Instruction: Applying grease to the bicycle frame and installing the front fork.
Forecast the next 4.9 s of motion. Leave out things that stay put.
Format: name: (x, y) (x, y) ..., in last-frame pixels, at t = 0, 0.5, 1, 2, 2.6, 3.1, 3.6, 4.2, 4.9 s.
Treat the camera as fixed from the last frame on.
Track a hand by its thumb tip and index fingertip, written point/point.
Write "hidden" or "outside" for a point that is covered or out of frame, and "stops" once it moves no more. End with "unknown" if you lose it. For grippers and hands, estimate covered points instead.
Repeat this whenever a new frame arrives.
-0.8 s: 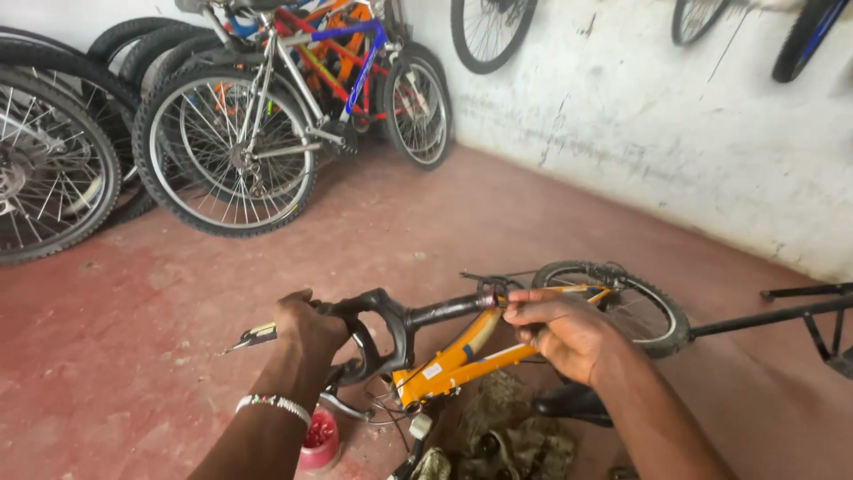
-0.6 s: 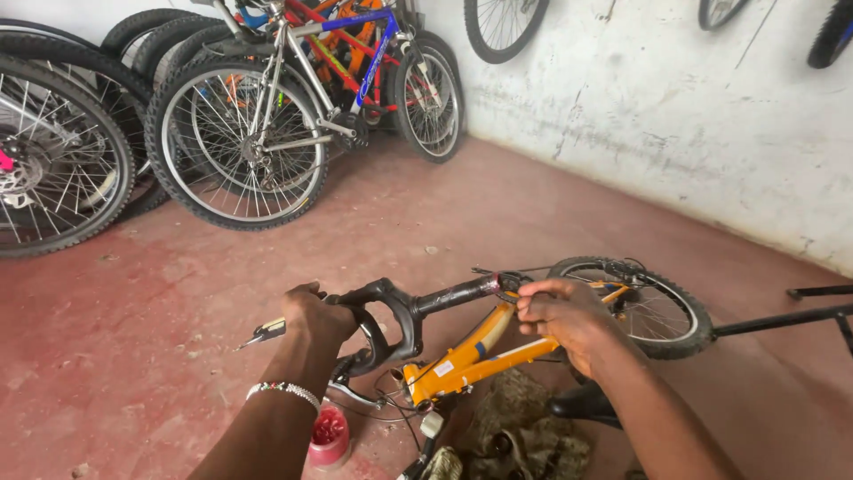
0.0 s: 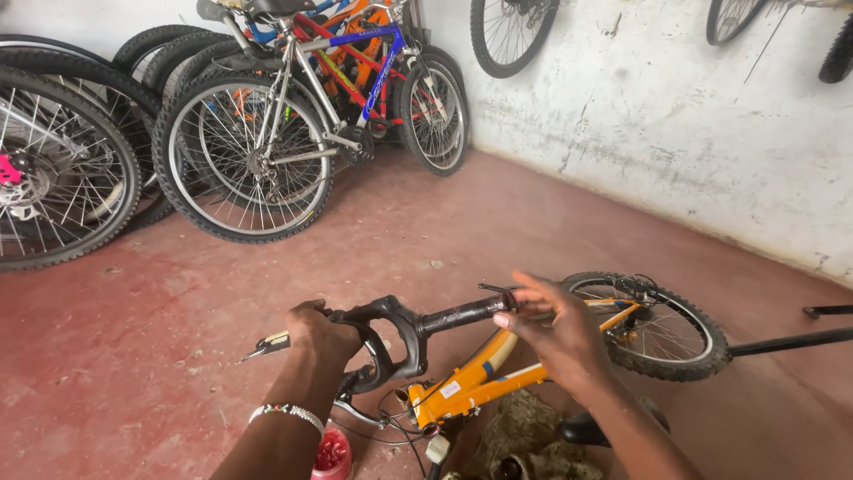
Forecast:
black bicycle front fork: (403, 333) (413, 333) (429, 332) (409, 317) (398, 322) (384, 328) (384, 330) (398, 334) (415, 337)
orange bicycle frame with rear wheel: (522, 371) (522, 371) (522, 371) (522, 371) (543, 353) (533, 356) (524, 349) (532, 356) (515, 337)
small headset bearing ring: (507, 301) (473, 314) (453, 325) (434, 314) (415, 330) (394, 338) (393, 341) (407, 347) (425, 353)
left hand: (317, 299)/(321, 315) (326, 307)/(327, 309) (347, 309)/(345, 313) (324, 264)/(343, 282) (354, 275)/(355, 282) (353, 280)/(356, 283) (351, 285)/(353, 288) (374, 289)/(377, 291) (391, 295)/(395, 295)
right hand: (492, 324)/(516, 273) (470, 325)/(496, 295) (451, 342)/(460, 331) (504, 393)/(505, 402) (482, 410)/(463, 427) (463, 418)/(446, 425) (452, 416)/(448, 420) (461, 443)/(459, 436) (458, 426)/(456, 405)

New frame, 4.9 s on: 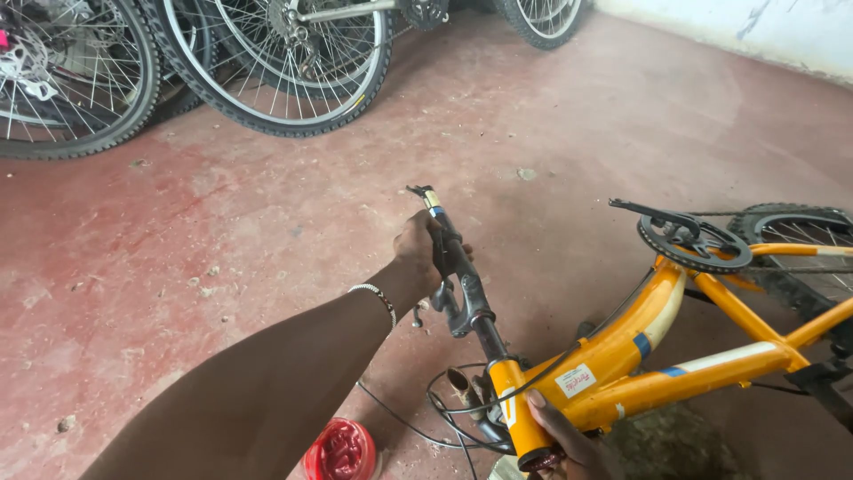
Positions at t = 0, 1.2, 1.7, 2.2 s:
black bicycle front fork: (467, 293) (481, 325) (484, 306) (514, 346)
orange bicycle frame with rear wheel: (686, 349) (675, 364) hidden hidden
left hand: (431, 226)/(438, 226) (445, 249)/(467, 267) (490, 267)/(480, 270) (506, 288)/(504, 296)
right hand: (525, 442)/(525, 412) (551, 409)/(540, 403) unknown

